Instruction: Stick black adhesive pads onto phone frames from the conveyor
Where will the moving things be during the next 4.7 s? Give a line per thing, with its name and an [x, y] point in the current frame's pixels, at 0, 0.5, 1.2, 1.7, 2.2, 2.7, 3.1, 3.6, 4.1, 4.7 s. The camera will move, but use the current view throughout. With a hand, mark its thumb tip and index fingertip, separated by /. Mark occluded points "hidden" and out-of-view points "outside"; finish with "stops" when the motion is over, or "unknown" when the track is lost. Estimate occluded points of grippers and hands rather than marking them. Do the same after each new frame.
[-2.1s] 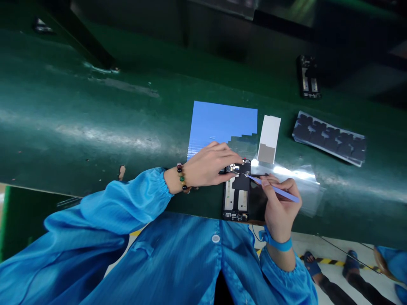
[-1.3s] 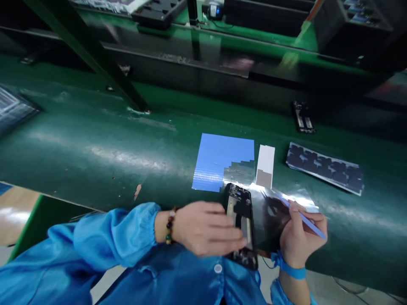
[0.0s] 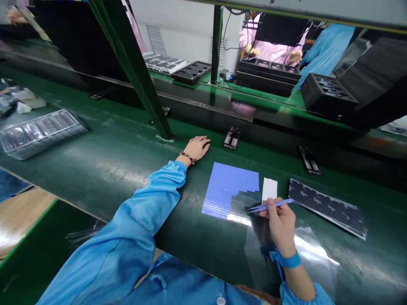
purple tweezers: [271, 205] [273, 200] [273, 203] [286, 200] [283, 197] [278, 201] [279, 203] [279, 209] [279, 203] [278, 203]
left hand: [208, 145]/[210, 141] [209, 146]/[212, 143] [210, 146]/[214, 144] [211, 147]/[215, 146] [213, 147]/[216, 147] stops
right hand: [267, 201]/[266, 208] [273, 197]/[268, 199] [266, 194]/[269, 202] [277, 193]/[279, 194] [279, 195]/[269, 198] [277, 198]/[266, 206] [274, 196]/[267, 206] [285, 198]/[270, 213] [282, 197]/[267, 202] [279, 196]/[265, 202]

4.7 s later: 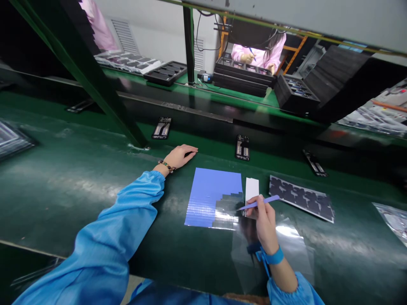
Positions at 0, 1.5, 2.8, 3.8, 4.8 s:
purple tweezers: [259, 202] [271, 199] [245, 200] [258, 230] [275, 208]
black phone frame: [162, 128] [175, 121] [230, 247] stops
left hand: [196, 153]/[199, 153] [176, 119]/[174, 125] [232, 228]/[232, 215] [230, 226]/[231, 220] [251, 224]/[251, 209]
right hand: [260, 196]/[248, 203] [271, 195]/[258, 188] [235, 197]/[242, 199] [247, 224]/[256, 231] [265, 204]/[275, 209]

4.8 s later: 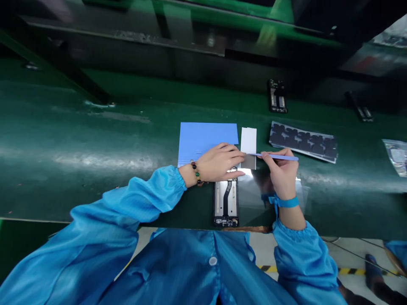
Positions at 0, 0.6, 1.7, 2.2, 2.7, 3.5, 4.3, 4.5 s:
purple tweezers: [273, 156] [279, 187] [254, 229] [314, 142] [317, 148] [314, 203] [291, 194] [291, 197]
clear sheet of black adhesive pads: [303, 141] [303, 141] [303, 141] [304, 143] [304, 142] [280, 199] [277, 195] [277, 195]
left hand: [246, 174]/[246, 160] [236, 183]/[241, 170] [214, 230]/[218, 227] [214, 228]/[218, 227] [225, 223]/[228, 217] [244, 230]/[252, 203] [245, 231]/[254, 202] [230, 187]/[235, 173]
right hand: [263, 153]/[273, 157] [264, 181]/[279, 190] [241, 223]/[249, 226] [289, 142]/[302, 137] [297, 146]/[306, 141] [302, 197]/[295, 187] [283, 190]/[294, 197] [280, 191]/[292, 199]

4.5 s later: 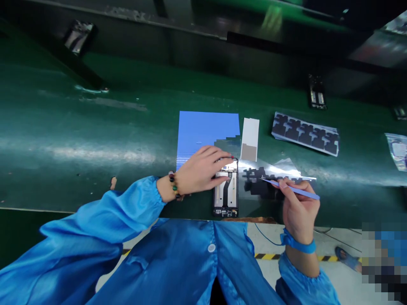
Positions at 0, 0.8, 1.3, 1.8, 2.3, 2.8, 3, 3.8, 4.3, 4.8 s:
purple tweezers: [291, 189] [264, 185] [259, 184] [260, 185] [259, 185] [259, 185] [261, 185] [260, 184] [260, 184] [285, 182]
black adhesive pad: [256, 183] [226, 173] [222, 172] [222, 172] [223, 172] [223, 172] [225, 172] [224, 172] [225, 173] [217, 55]
left hand: [230, 179]/[235, 165] [223, 172]/[232, 160] stops
right hand: [280, 183]/[292, 190] [255, 179]/[264, 189] [249, 176]/[259, 185] [250, 176]/[259, 187] [249, 176]/[259, 186] [249, 176]/[258, 187] [252, 176]/[261, 187] [250, 176]/[260, 185] [249, 176]/[260, 185] [275, 172]/[285, 179]

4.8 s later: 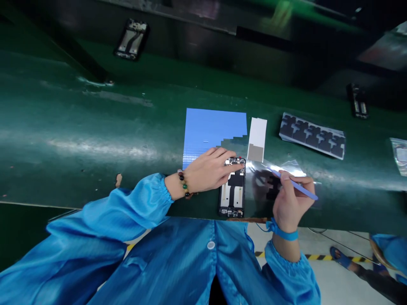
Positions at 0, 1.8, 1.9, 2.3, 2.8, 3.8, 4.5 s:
purple tweezers: [293, 184] [296, 179] [309, 174] [268, 133] [260, 137] [264, 166] [297, 190]
black phone frame: [233, 187] [234, 60] stops
black phone frame: [132, 40] [154, 51] [167, 75] [227, 173] [235, 176] [232, 181] [232, 180]
left hand: [229, 173]/[243, 165] [152, 28]/[159, 57] [171, 57]/[172, 74] [232, 162]/[232, 146] [236, 163]/[229, 150] [231, 166]/[237, 157] [244, 181]/[242, 181]
right hand: [283, 174]/[292, 181] [289, 171]/[290, 171] [301, 164]/[300, 164] [261, 127]/[264, 130] [250, 134]/[262, 140] [252, 161]/[263, 168] [292, 182]/[301, 189]

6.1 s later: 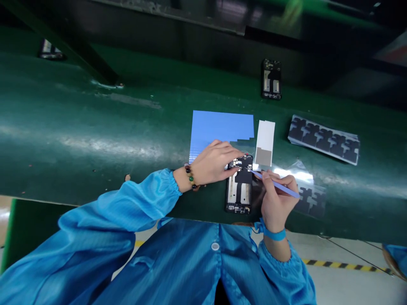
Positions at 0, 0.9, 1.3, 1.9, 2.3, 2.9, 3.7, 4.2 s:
purple tweezers: [275, 184] [275, 185] [274, 185] [305, 158] [293, 154] [306, 170] [261, 223] [293, 204]
black phone frame: [239, 184] [239, 184] [239, 183] [239, 184] [239, 184] [239, 184] [238, 181] [234, 193]
black adhesive pad: [244, 173] [244, 173] [244, 172] [244, 175] [244, 175] [244, 175] [244, 173] [238, 182]
left hand: [238, 167]/[245, 157] [237, 167]/[244, 156] [238, 167]/[244, 160] [238, 168]/[245, 162] [259, 170]/[259, 156] [255, 176]/[255, 162] [226, 215]/[228, 215] [224, 234]/[227, 228]
right hand: [265, 173]/[274, 185] [265, 174]/[273, 186] [264, 174]/[272, 185] [299, 152]/[302, 157] [282, 147]/[292, 154] [293, 165]/[305, 175] [248, 214]/[257, 224] [282, 194]/[291, 203]

